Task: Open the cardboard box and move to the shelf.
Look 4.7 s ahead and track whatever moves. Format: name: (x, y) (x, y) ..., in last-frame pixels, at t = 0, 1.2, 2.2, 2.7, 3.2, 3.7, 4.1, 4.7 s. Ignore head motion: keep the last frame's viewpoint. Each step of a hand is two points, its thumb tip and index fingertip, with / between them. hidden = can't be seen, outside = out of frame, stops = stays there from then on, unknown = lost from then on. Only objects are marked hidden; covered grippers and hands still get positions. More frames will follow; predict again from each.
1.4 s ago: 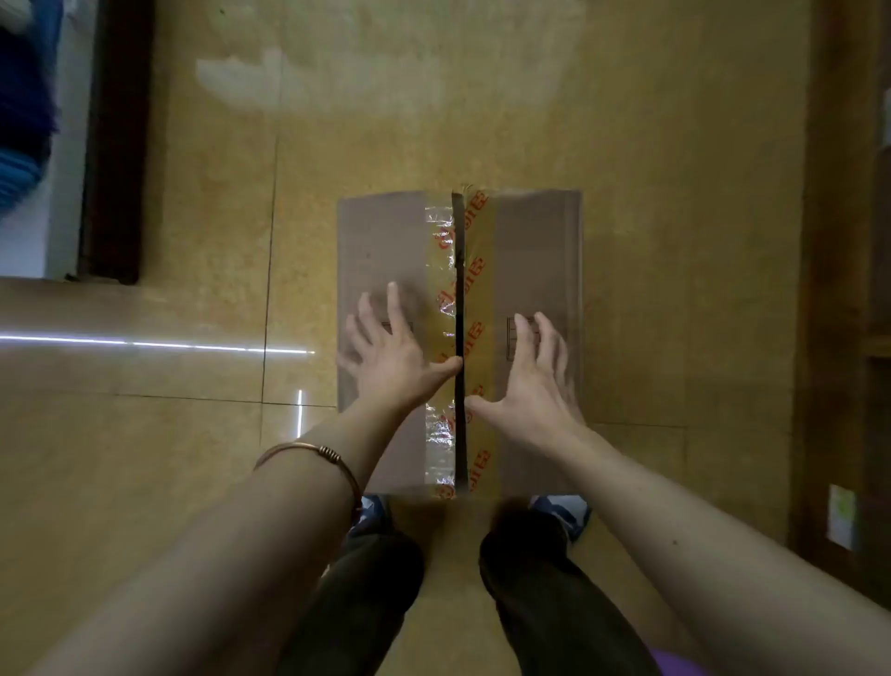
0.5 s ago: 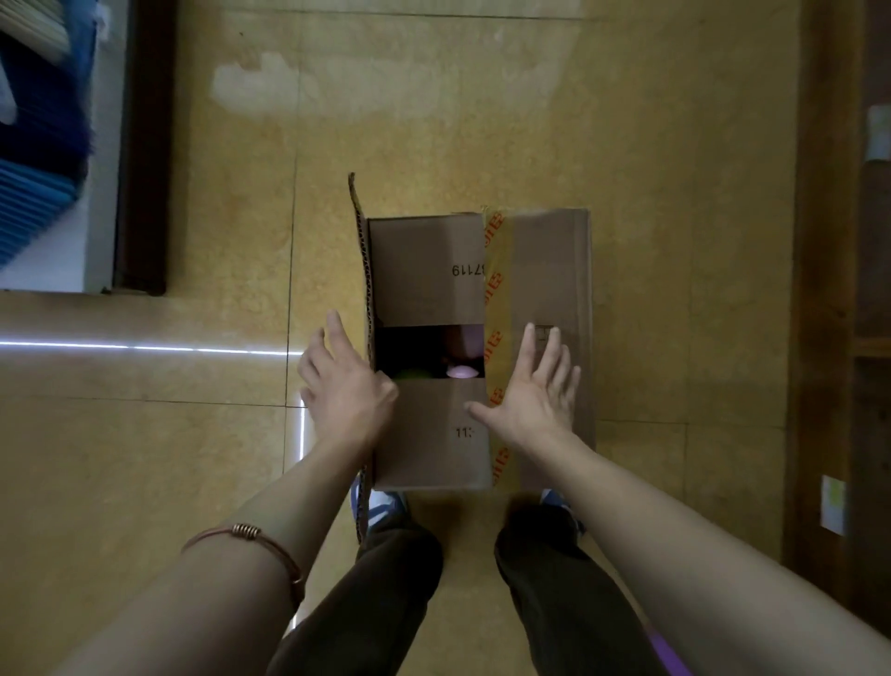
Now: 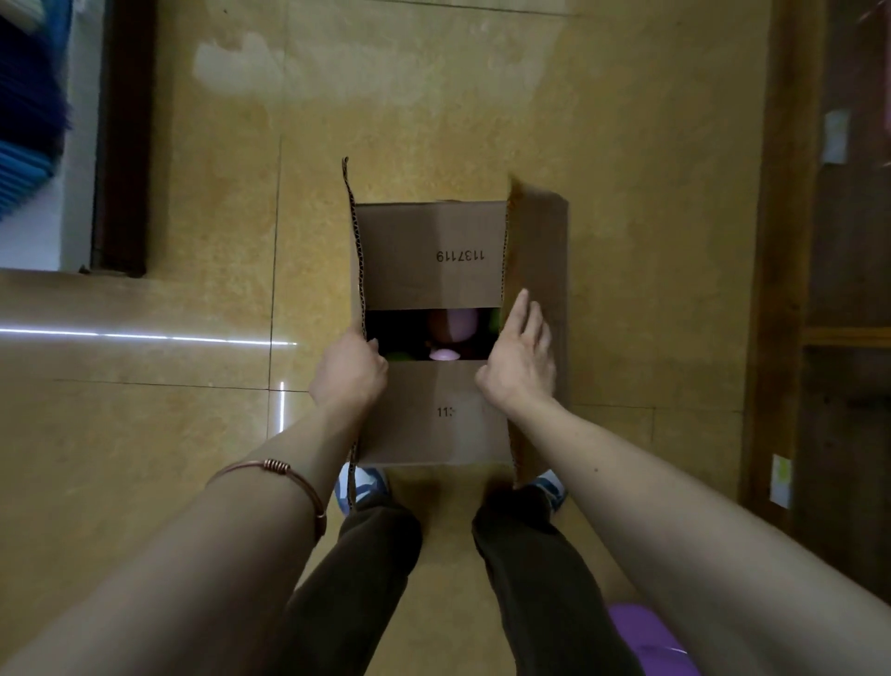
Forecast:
cardboard box: (452, 334) (382, 375) hidden hidden hidden hidden hidden hidden
pink water cup with steel lid: (444, 355) (360, 405) hidden hidden outside hidden outside outside
pink water cup with steel lid: (452, 323) (375, 338) hidden hidden hidden hidden outside outside
left hand: (372, 342)/(360, 338) (91, 333)/(95, 343) unknown
right hand: (483, 366)/(531, 288) (686, 320)/(692, 327) unknown

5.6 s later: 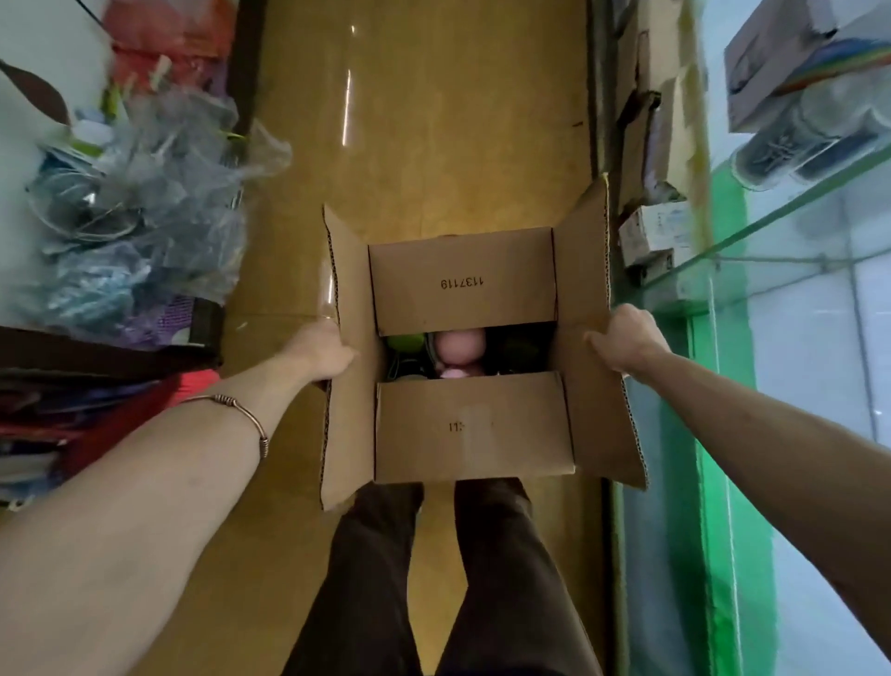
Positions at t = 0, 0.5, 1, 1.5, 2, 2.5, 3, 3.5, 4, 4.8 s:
cardboard box: (469, 355) (461, 333) (455, 348) (456, 343) (459, 343) (460, 351) stops
left hand: (356, 344)/(332, 335) (379, 326)/(360, 322) (381, 351)/(378, 362) (380, 344)/(377, 354) (391, 370)/(397, 321) (404, 415)/(415, 374) (408, 377)/(414, 341) (397, 376)/(386, 332) (393, 368)/(387, 342) (425, 303)/(419, 293)
right hand: (590, 331)/(603, 342) (555, 323)/(566, 331) (531, 350)/(538, 360) (541, 353)/(543, 355) (529, 355)/(527, 319) (511, 395)/(518, 365) (502, 369)/(509, 334) (522, 373)/(535, 339) (521, 371)/(533, 344) (495, 294)/(487, 290)

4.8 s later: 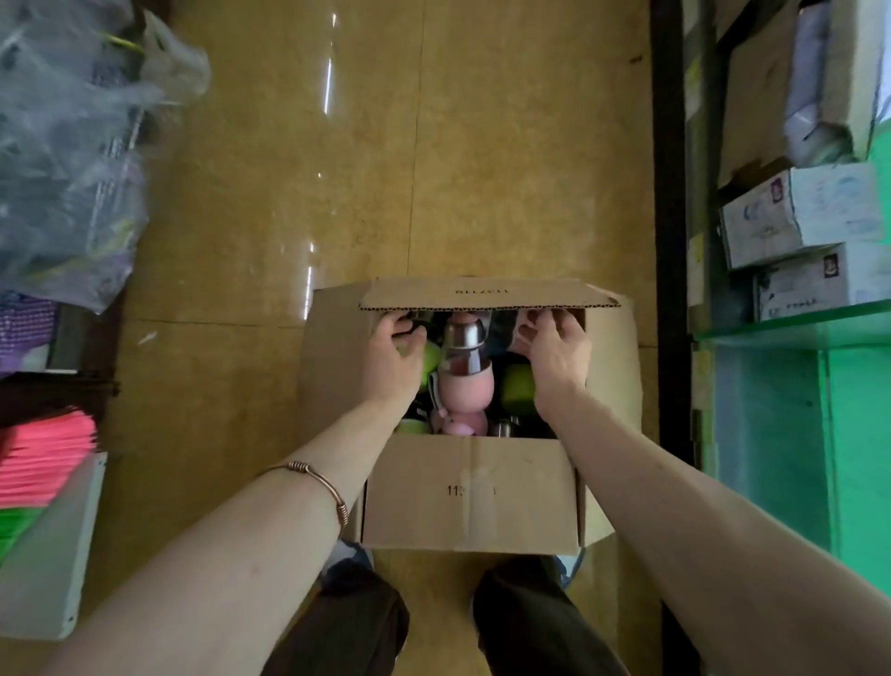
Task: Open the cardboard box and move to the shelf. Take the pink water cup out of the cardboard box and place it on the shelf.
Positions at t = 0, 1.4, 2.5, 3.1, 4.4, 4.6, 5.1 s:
cardboard box: (473, 415) (469, 409) (477, 479) (465, 446) (471, 452) stops
pink water cup with steel lid: (458, 431) (458, 431) (458, 431) (458, 431) (448, 451) (445, 450) (455, 459)
left hand: (421, 330)/(409, 310) (443, 419)/(440, 400) (453, 592)/(438, 540) (411, 533)/(414, 533) (483, 451)/(437, 419) (480, 450)/(439, 422) (479, 474)/(450, 458)
right hand: (545, 317)/(529, 309) (483, 412)/(498, 400) (499, 579)/(502, 555) (490, 535)/(481, 533) (430, 506)/(476, 468) (431, 508)/(480, 466) (427, 564)/(479, 509)

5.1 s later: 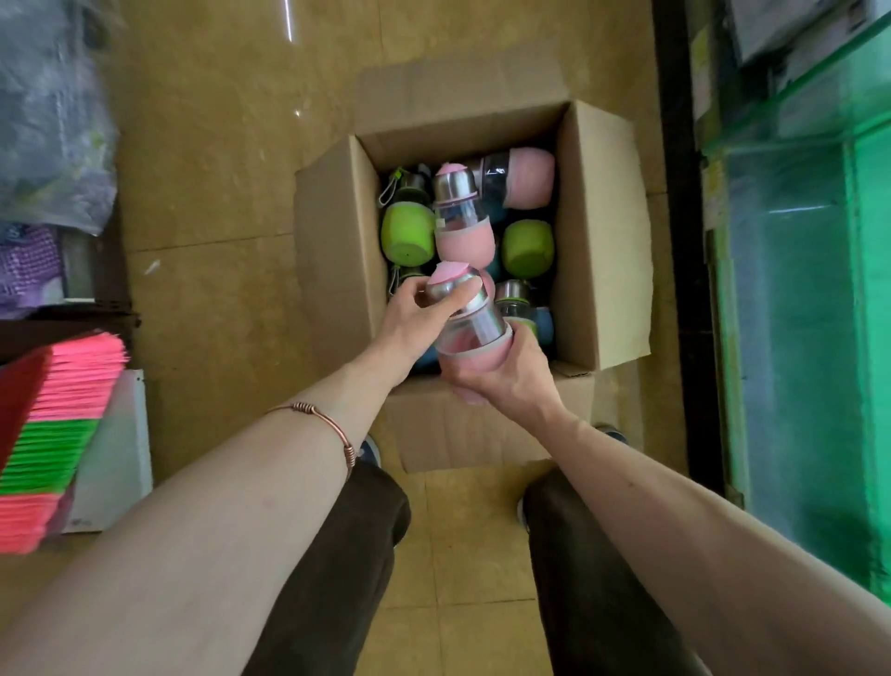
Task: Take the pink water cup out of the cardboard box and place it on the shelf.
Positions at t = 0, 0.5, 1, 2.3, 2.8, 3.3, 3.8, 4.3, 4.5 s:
pink water cup with steel lid: (468, 329) (570, 222) hidden hidden hidden hidden hidden hidden hidden
right hand: (441, 374)/(488, 333) (574, 355)/(706, 209) unknown

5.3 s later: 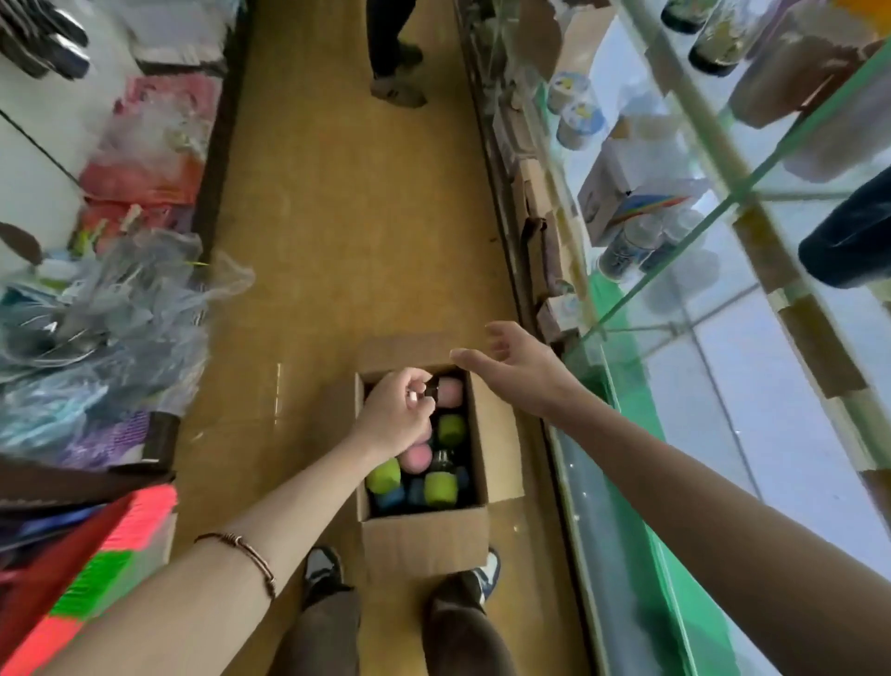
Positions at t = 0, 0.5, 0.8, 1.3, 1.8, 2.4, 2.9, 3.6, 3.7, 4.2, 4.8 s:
pink water cup with steel lid: (415, 450) (415, 450) (415, 450) (388, 398) (389, 399) (404, 372) (319, 355) hidden hidden hidden hidden
left hand: (432, 397)/(432, 378) (391, 436)/(380, 419) (400, 447)/(383, 433) (403, 447)/(386, 433) (411, 448)/(388, 424) (442, 442)/(431, 401) (458, 416)/(445, 337) outside unknown
right hand: (450, 345)/(486, 319) (409, 393)/(436, 378) (402, 407)/(427, 393) (391, 414)/(420, 398) (398, 415)/(419, 405) (404, 384)/(427, 373) (451, 307)/(476, 312) unknown

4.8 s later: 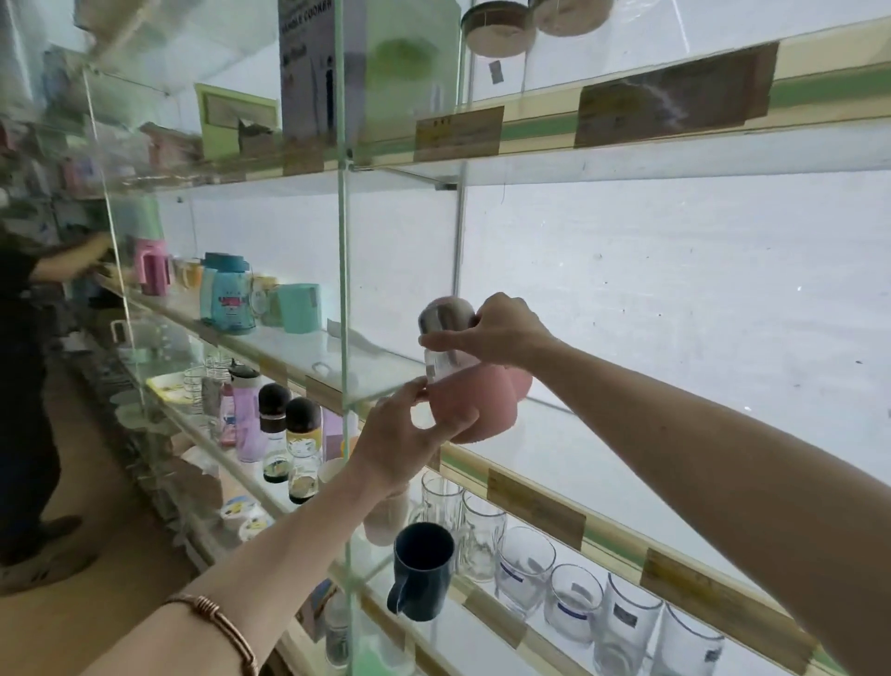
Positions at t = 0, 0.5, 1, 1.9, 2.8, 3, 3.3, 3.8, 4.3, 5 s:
pink water cup with steel lid: (466, 372) (446, 382) (438, 384) (366, 477) hidden hidden hidden hidden hidden hidden
left hand: (475, 410)/(447, 384) (448, 382)/(418, 390) (447, 407)/(411, 372) outside outside outside outside outside outside outside
right hand: (421, 337)/(476, 341) (417, 357)/(442, 356) (438, 361)/(464, 343) outside/(323, 589) outside outside outside outside outside outside

